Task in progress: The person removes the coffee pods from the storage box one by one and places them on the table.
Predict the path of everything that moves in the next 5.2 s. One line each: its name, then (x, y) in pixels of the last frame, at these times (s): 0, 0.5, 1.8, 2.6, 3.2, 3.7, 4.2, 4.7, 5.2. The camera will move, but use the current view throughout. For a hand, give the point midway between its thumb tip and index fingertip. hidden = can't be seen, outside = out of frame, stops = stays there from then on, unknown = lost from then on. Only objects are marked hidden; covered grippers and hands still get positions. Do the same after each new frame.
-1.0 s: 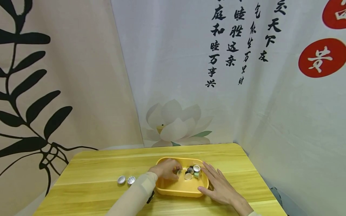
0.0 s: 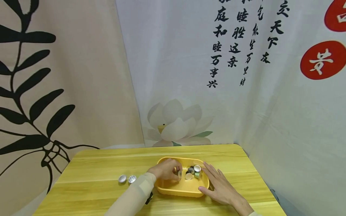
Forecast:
foil-topped coffee pod: (178, 173) (177, 173) (163, 172) (142, 171) (122, 172) (113, 174) (111, 175) (112, 178) (112, 179)
left hand: (177, 177) (176, 176) (162, 174) (142, 173) (122, 174) (113, 176) (111, 177) (112, 179) (113, 180)

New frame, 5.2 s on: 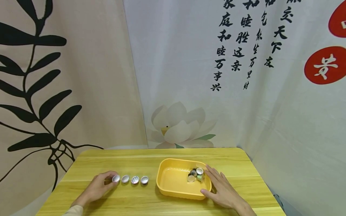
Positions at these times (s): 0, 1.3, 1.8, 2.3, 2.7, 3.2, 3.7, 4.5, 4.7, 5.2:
left hand: (116, 180) (115, 177) (116, 173) (125, 169) (137, 165) (152, 166) (166, 170) (182, 174) (185, 176) (189, 179)

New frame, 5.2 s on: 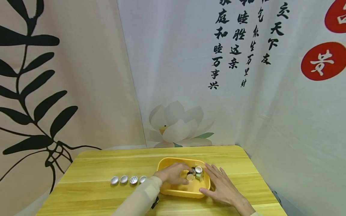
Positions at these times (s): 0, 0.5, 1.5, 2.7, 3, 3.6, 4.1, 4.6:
dark foil-topped coffee pod: (190, 177) (189, 177) (188, 178) (176, 175) (170, 174) (157, 175) (148, 180) (141, 187)
left hand: (188, 177) (189, 180) (186, 181) (176, 178) (170, 177) (157, 176) (148, 181) (142, 187)

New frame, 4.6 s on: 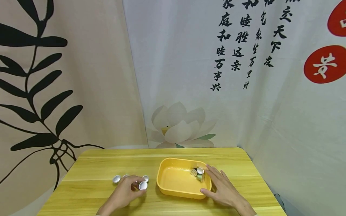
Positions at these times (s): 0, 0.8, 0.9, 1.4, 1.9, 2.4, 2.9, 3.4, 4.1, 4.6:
left hand: (143, 186) (143, 191) (143, 191) (142, 192) (142, 191) (139, 190) (136, 188) (147, 181) (169, 173) (182, 172)

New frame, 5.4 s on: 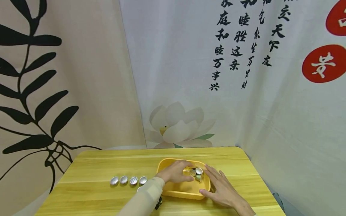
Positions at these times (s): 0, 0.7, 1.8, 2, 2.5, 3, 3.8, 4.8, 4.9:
purple foil-topped coffee pod: (193, 172) (193, 173) (191, 176) (190, 177) (188, 175) (186, 174) (181, 172) (157, 175) (155, 175)
left hand: (191, 172) (193, 174) (188, 179) (188, 180) (186, 178) (185, 176) (181, 173) (160, 177) (158, 177)

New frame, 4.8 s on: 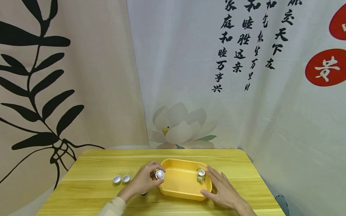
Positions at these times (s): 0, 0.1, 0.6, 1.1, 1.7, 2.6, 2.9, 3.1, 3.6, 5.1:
purple foil-topped coffee pod: (159, 175) (157, 175) (146, 176) (135, 178) (130, 185) (132, 189) (132, 189) (133, 189) (132, 190) (134, 193)
left hand: (162, 177) (160, 177) (148, 178) (137, 179) (132, 185) (133, 190) (134, 190) (134, 191) (133, 192) (141, 174)

